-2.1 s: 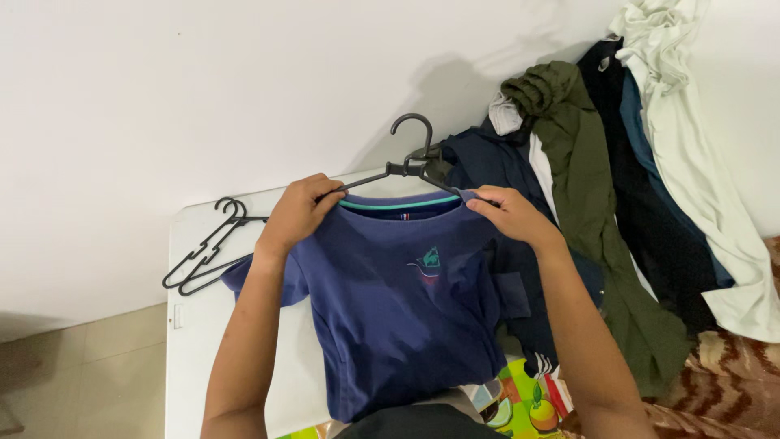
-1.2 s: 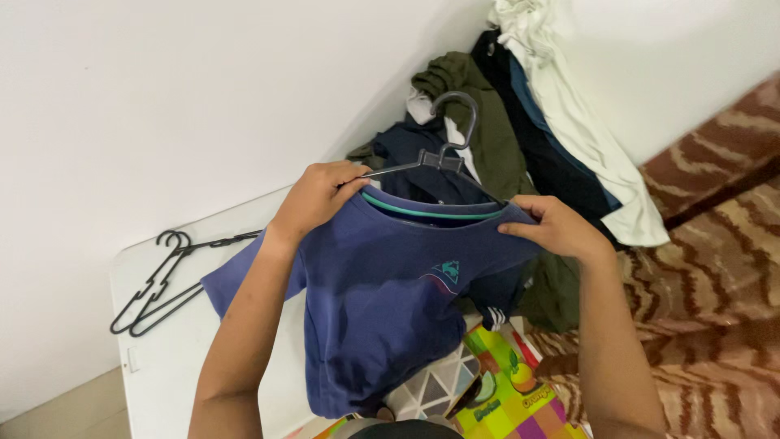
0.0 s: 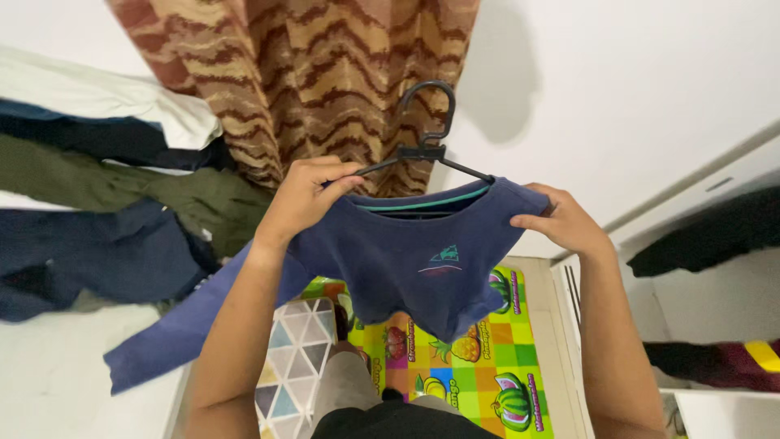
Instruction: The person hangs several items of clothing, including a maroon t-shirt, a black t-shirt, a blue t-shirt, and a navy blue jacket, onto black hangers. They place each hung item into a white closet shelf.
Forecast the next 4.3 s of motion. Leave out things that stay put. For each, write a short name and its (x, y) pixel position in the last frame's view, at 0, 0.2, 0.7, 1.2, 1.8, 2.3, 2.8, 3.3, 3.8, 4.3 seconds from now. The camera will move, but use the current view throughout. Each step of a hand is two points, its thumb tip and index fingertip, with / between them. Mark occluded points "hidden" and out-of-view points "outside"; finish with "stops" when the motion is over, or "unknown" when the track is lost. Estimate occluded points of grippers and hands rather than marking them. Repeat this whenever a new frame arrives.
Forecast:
blue long-sleeved t-shirt: (408, 262) (463, 271) (627, 313) (750, 393) outside outside outside outside outside outside
black plastic hanger: (422, 154) (496, 144) (714, 222) outside outside outside outside outside outside outside
left hand: (359, 184)/(363, 172) (433, 160)/(438, 146) (629, 208)/(634, 199) outside outside outside outside outside outside outside
right hand: (513, 221)/(513, 212) (608, 238)/(616, 237) outside outside outside outside outside outside outside outside

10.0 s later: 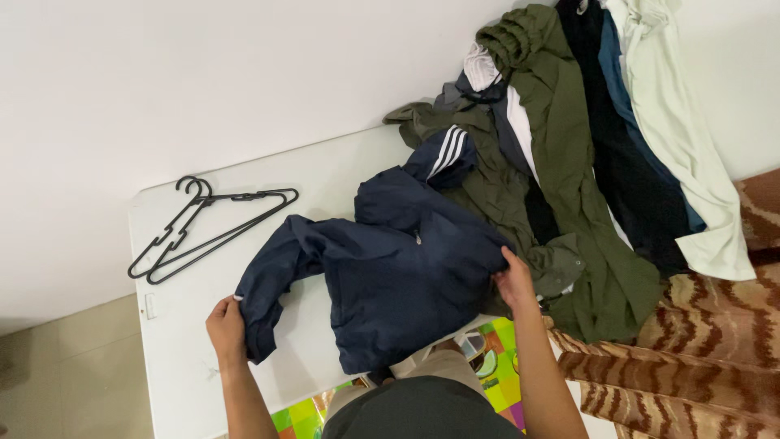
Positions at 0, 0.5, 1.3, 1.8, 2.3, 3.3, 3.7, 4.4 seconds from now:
navy hooded jacket with white stripes: (396, 274) (395, 279) (402, 268) (388, 253) (380, 257) (366, 250) (379, 241) (382, 259)
left hand: (238, 298)/(244, 294) (318, 280)/(319, 272) (430, 206)/(435, 181) (329, 152)/(319, 129) (395, 238)/(376, 209) (429, 326)/(422, 302) (402, 334)/(416, 319) (354, 329)/(319, 301)
right hand: (502, 247)/(492, 247) (474, 270)/(494, 253) (453, 285)/(460, 271) (479, 289)/(474, 284) (471, 306)/(467, 284) (466, 290)/(468, 272) (532, 235)/(523, 229) (480, 278)/(483, 261)

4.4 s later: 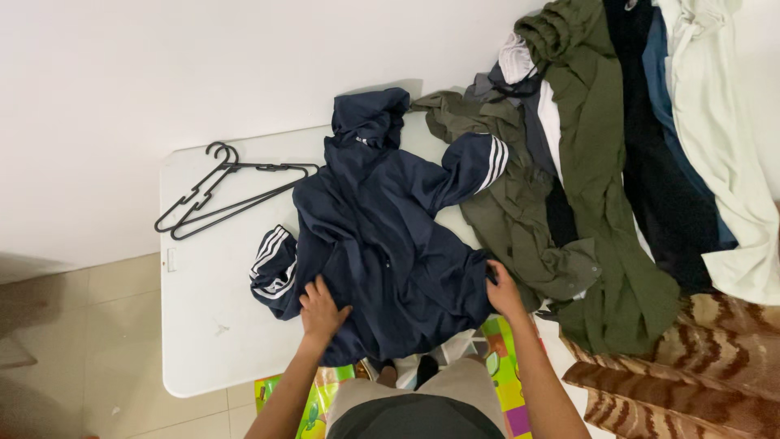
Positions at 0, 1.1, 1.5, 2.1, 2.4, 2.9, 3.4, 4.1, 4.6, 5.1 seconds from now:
navy hooded jacket with white stripes: (384, 244) (370, 237) (370, 238) (366, 241) (365, 242) (365, 248) (373, 236) (380, 229) (380, 232) (376, 221)
left hand: (350, 310)/(318, 279) (307, 269)/(280, 254) (279, 274)/(248, 258) (377, 179)/(361, 158) (376, 182)/(354, 156) (367, 181)/(369, 167) (375, 184)/(376, 180) (381, 115)/(383, 113) (404, 164)/(400, 134) (394, 147)/(399, 131)
right hand: (480, 273)/(485, 255) (426, 251)/(430, 237) (449, 244)/(455, 234) (444, 196)/(444, 179) (473, 187)/(491, 189) (448, 192)/(444, 174) (514, 204)/(528, 188) (482, 206)/(496, 195) (477, 209)/(485, 196) (504, 204)/(519, 187)

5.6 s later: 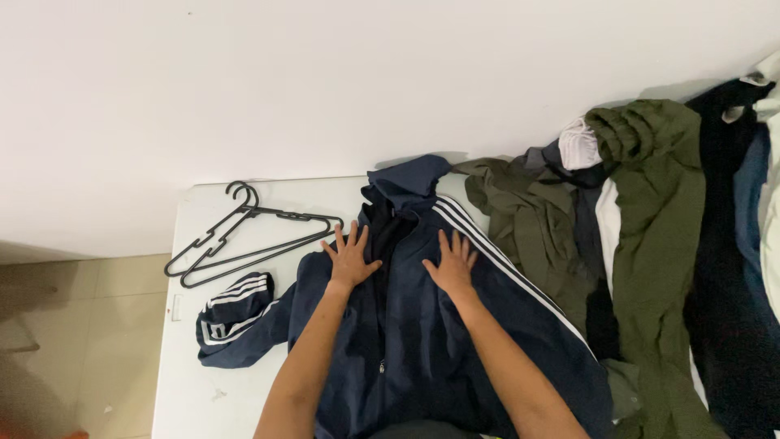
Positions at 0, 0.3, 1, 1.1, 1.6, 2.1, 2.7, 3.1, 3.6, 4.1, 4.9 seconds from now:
navy hooded jacket with white stripes: (402, 323) (393, 326) (391, 327) (392, 329) (389, 337) (389, 342) (396, 333) (392, 327) (385, 321) (389, 328) (391, 319)
left hand: (380, 266)/(365, 229) (329, 261)/(325, 243) (333, 325)/(309, 292) (304, 339)/(288, 316) (238, 367)/(239, 362) (271, 373)/(259, 345) (270, 317)/(270, 313) (313, 257)/(313, 255) (340, 260)/(338, 246) (360, 279)/(350, 252) (382, 410)/(364, 395)
right hand: (426, 263)/(441, 232) (430, 264)/(452, 233) (373, 233)/(370, 232) (389, 229)/(384, 223) (376, 238)/(384, 237) (381, 250)/(382, 234) (389, 225)/(396, 235) (391, 225)/(395, 221) (397, 238)/(396, 226) (424, 320)/(428, 298) (381, 397)/(375, 386)

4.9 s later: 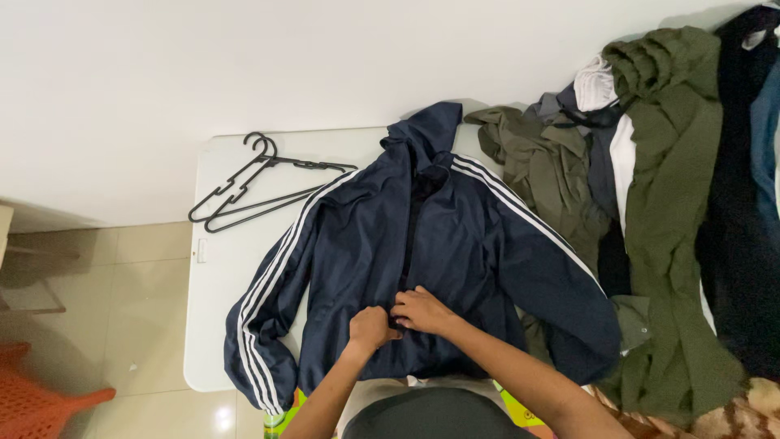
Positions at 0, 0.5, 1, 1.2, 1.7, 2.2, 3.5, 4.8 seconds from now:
navy hooded jacket with white stripes: (408, 256) (411, 260) (412, 272) (414, 275) (415, 271) (419, 269) (424, 261) (408, 236)
left hand: (399, 338)/(383, 325) (396, 333)/(385, 328) (409, 295)/(403, 293) (415, 292)/(408, 291) (421, 293)/(410, 296) (421, 299)/(411, 302) (426, 267)/(413, 273) (362, 157)/(361, 152)
right hand: (399, 326)/(393, 316) (400, 318)/(395, 313) (415, 287)/(412, 278) (420, 288)/(416, 279) (423, 282)/(420, 277) (425, 284)/(421, 280) (419, 199)/(422, 196) (440, 150)/(439, 125)

